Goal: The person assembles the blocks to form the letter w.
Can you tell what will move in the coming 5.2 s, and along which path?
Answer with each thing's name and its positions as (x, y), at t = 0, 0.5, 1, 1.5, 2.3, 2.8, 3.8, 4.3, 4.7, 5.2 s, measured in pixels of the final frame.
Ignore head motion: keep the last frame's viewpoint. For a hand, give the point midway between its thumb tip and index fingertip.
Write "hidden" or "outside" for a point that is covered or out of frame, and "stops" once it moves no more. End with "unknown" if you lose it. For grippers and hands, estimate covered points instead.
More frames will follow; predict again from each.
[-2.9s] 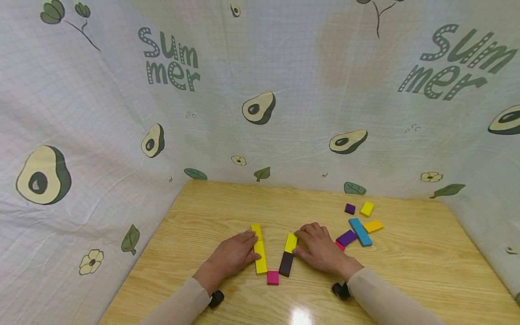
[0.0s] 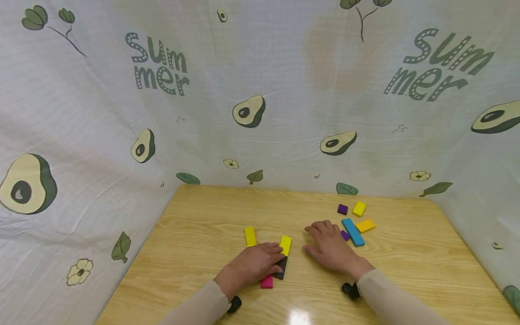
pink square block: hidden (331, 247) (331, 249) (324, 245) (300, 235) (298, 235) stops
right hand: (307, 242) (326, 245) (334, 252) (326, 248) (302, 239) stops

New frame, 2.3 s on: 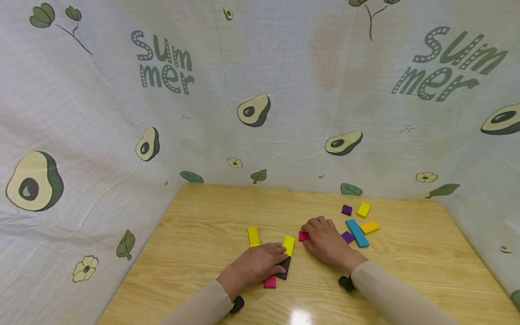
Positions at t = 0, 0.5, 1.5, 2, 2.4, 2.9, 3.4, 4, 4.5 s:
right hand: (306, 239) (306, 238) (304, 238) (304, 238) (304, 238) (305, 237) (317, 232) (350, 229) (352, 239)

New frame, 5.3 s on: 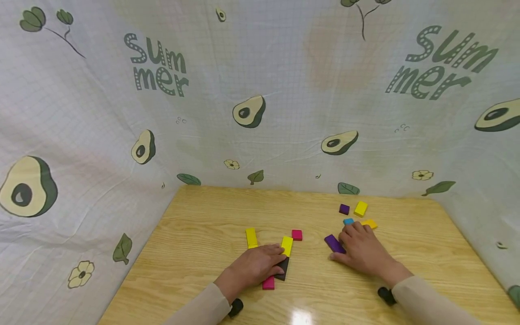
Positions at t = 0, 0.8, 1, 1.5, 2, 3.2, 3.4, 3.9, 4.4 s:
purple rectangular block: (335, 245) (334, 246) (331, 246) (318, 248) (312, 249) stops
right hand: (340, 252) (338, 246) (335, 247) (322, 249) (314, 250) (314, 249) (314, 250) (314, 249) (317, 246)

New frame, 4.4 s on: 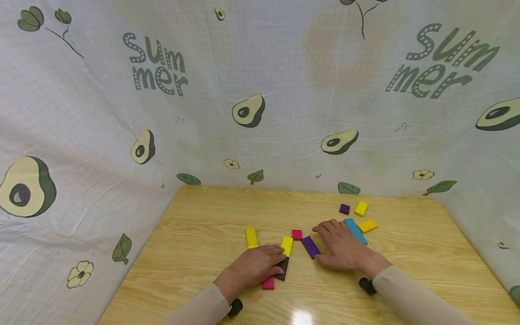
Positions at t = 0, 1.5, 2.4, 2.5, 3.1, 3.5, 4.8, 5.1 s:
orange rectangular block: (367, 226) (365, 226) (373, 231) (374, 231) (377, 256) (362, 264) (326, 269) (324, 268)
right hand: (317, 246) (368, 227) (378, 234) (379, 236) (379, 262) (363, 269) (332, 274) (329, 275)

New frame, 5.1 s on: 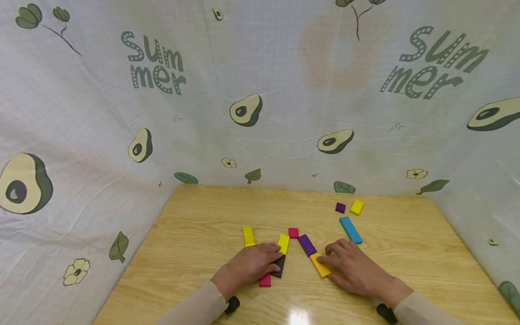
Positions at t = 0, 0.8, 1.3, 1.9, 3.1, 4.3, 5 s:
right hand: (325, 272) (325, 271) (324, 272) (324, 272) (324, 272) (325, 272) (337, 255)

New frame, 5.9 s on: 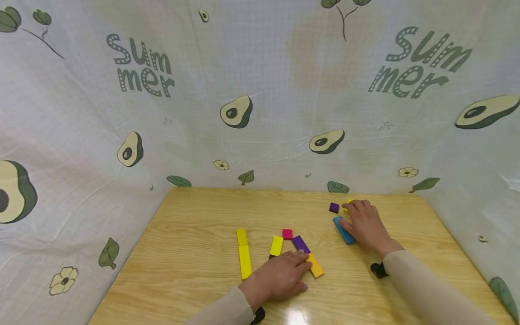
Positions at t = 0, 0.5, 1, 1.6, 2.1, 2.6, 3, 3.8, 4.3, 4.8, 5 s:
small purple square block: (334, 208) (334, 208) (332, 206) (322, 207) (321, 218) (327, 242) (331, 262) (331, 279) stops
right hand: (345, 216) (339, 205) (339, 208) (328, 210) (326, 222) (332, 245) (334, 265) (334, 284) stops

